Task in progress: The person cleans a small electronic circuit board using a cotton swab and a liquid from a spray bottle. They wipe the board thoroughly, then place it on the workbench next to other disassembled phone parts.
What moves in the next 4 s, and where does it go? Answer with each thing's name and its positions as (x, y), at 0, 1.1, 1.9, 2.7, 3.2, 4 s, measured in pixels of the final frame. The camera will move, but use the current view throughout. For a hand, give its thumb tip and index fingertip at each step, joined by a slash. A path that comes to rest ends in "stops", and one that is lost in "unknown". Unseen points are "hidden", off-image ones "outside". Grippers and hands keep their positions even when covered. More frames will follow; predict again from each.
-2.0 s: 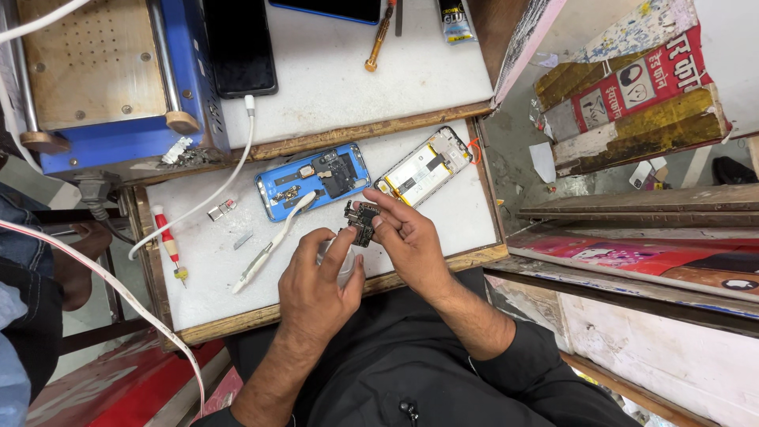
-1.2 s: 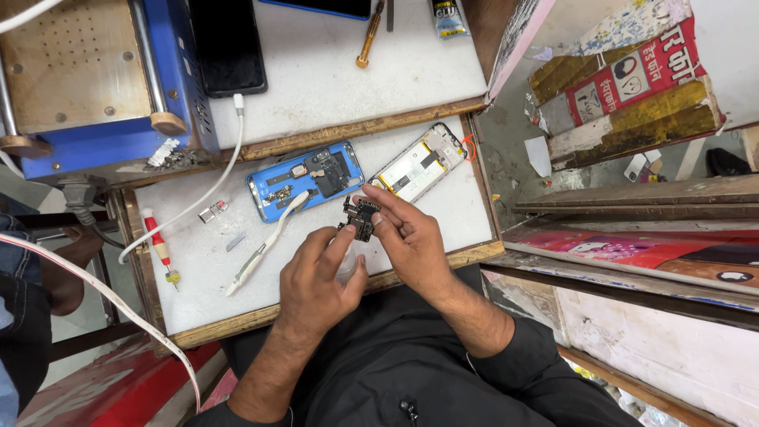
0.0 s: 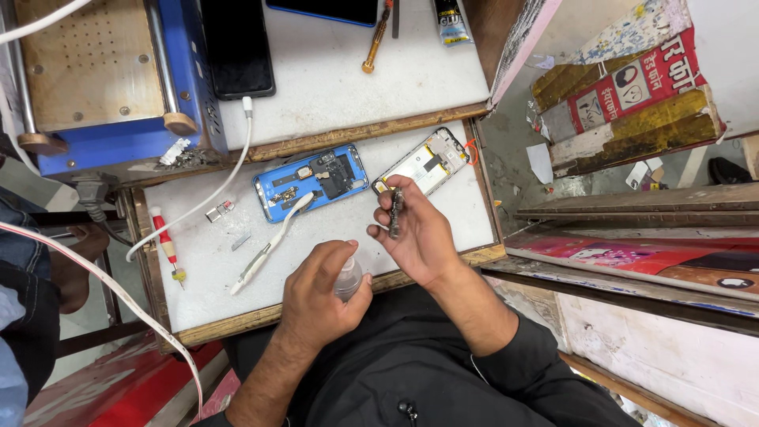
small black circuit board: (395, 212) (391, 231) (387, 234) (368, 221) (372, 227) (365, 229)
clear spray bottle: (346, 275) (363, 293) (325, 50) stops
white toothbrush: (273, 243) (273, 243) hidden (306, 231) (354, 248) (365, 266)
left hand: (366, 276)/(349, 243) (385, 290)/(374, 259) (345, 63)/outside (291, 271)/(282, 250) (358, 306)/(348, 261) (368, 311)/(358, 261)
right hand: (406, 189)/(389, 182) (423, 185)/(365, 188) (400, 198)/(367, 194) (385, 182)/(353, 180) stops

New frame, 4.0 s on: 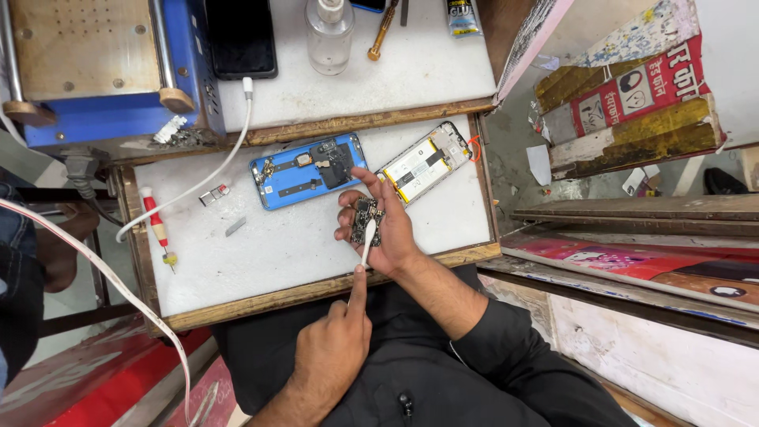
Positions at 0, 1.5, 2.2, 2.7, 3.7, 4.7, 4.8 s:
white toothbrush: (364, 260) (366, 257) (360, 256) (370, 258) (356, 250) (353, 253) (348, 266)
left hand: (365, 304)/(357, 254) (358, 313)/(354, 267) (354, 307)/(351, 262) (357, 301)/(355, 258) (357, 288)/(351, 242) (349, 299)/(348, 253) (345, 300)/(344, 257)
right hand: (390, 177)/(355, 172) (405, 174)/(370, 174) (407, 172)/(373, 173) (406, 172)/(368, 172) (405, 176)/(364, 158) (402, 177)/(358, 163) (401, 174)/(356, 163)

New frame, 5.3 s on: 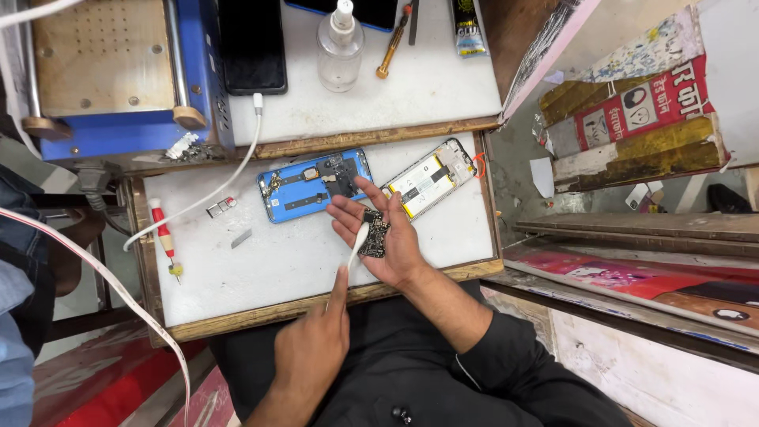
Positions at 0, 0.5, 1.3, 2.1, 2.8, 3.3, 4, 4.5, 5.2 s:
white toothbrush: (347, 263) (355, 249) (366, 260) (365, 258) (360, 258) (361, 248) (354, 289) (362, 275) (369, 259)
left hand: (344, 313)/(343, 271) (351, 297)/(348, 255) (359, 311)/(358, 269) (362, 307)/(358, 265) (358, 306)/(354, 262) (359, 299)/(354, 258) (355, 335)/(353, 288) (358, 317)/(358, 274) (371, 273)/(357, 249)

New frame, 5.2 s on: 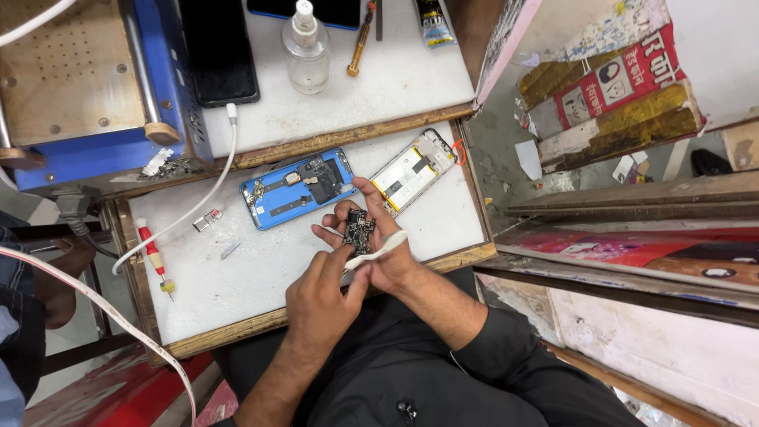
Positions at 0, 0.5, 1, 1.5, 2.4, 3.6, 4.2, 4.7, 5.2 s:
small black circuit board: (358, 231) (361, 227) (359, 232) (361, 232) (360, 232) (362, 230) (379, 229) (376, 229) (369, 237)
white toothbrush: (359, 260) (332, 232) (355, 255) (349, 260) (355, 267) (349, 264) (337, 283) (337, 274) (362, 273)
left hand: (363, 273)/(347, 250) (341, 257)/(334, 237) (344, 298)/(359, 256) (350, 292)/(357, 250) (344, 300)/(355, 257) (338, 305)/(354, 263) (336, 296)/(322, 299) (338, 288)/(325, 292) (351, 278)/(336, 285)
right hand: (374, 194)/(351, 182) (400, 177)/(357, 177) (395, 178)/(357, 186) (396, 178)/(354, 183) (402, 181)/(357, 176) (394, 181)/(357, 176) (420, 180)/(379, 174) (414, 185)/(373, 179) (410, 192)/(365, 185)

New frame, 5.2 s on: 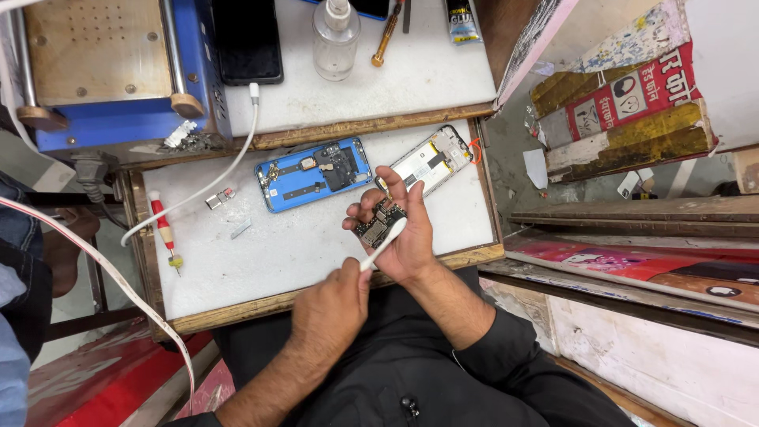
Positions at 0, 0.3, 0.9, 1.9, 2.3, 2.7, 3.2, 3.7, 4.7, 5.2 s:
small black circuit board: (379, 224) (380, 228) (375, 228) (373, 224) (378, 229) (378, 225) (382, 226) (396, 217) (386, 225) (348, 230)
white toothbrush: (369, 260) (359, 255) (367, 261) (363, 258) (335, 254) (356, 260) (349, 255) (351, 275) (364, 260) (305, 229)
left hand: (358, 264)/(342, 271) (356, 263)/(341, 270) (362, 267)/(344, 273) (355, 267)/(340, 270) (347, 264)/(335, 268) (349, 267)/(336, 272) (353, 267)/(337, 275) (352, 284)/(336, 292) (357, 277)/(340, 282) (338, 244)/(336, 242)
right hand: (424, 182)/(379, 172) (429, 186)/(378, 171) (426, 187)/(375, 167) (403, 185)/(377, 163) (392, 191)/(381, 168) (402, 183)/(381, 165) (416, 181)/(383, 175) (435, 171)/(404, 153) (426, 178)/(393, 158) (383, 202)/(355, 173)

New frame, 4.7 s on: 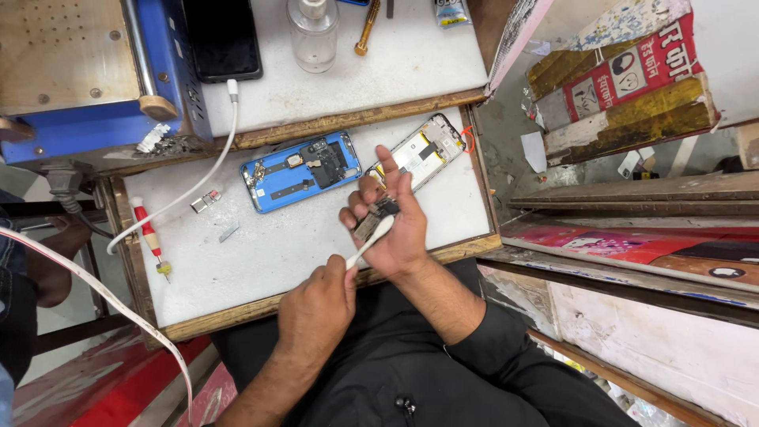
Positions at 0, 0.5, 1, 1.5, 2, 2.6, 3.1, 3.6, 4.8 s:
small black circuit board: (375, 221) (337, 228) (358, 219) (370, 221) (372, 220) (369, 231) (369, 227) (368, 226) (361, 234)
white toothbrush: (355, 257) (293, 230) (308, 219) (321, 237) (335, 248) (327, 253) (320, 246) (322, 247) (334, 254)
left hand: (348, 275)/(332, 281) (327, 243)/(326, 241) (312, 241)/(306, 227) (326, 267)/(323, 243) (334, 277)/(329, 256) (329, 275)/(324, 252) (329, 275)/(322, 254) (327, 279)/(320, 258) (336, 283)/(330, 261)
right hand: (413, 171)/(378, 152) (370, 198)/(340, 169) (387, 169)/(345, 167) (400, 169)/(368, 175) (413, 169)/(372, 170) (406, 171)/(364, 173) (404, 171)/(362, 177) (403, 173)/(365, 180) (401, 181)/(357, 189)

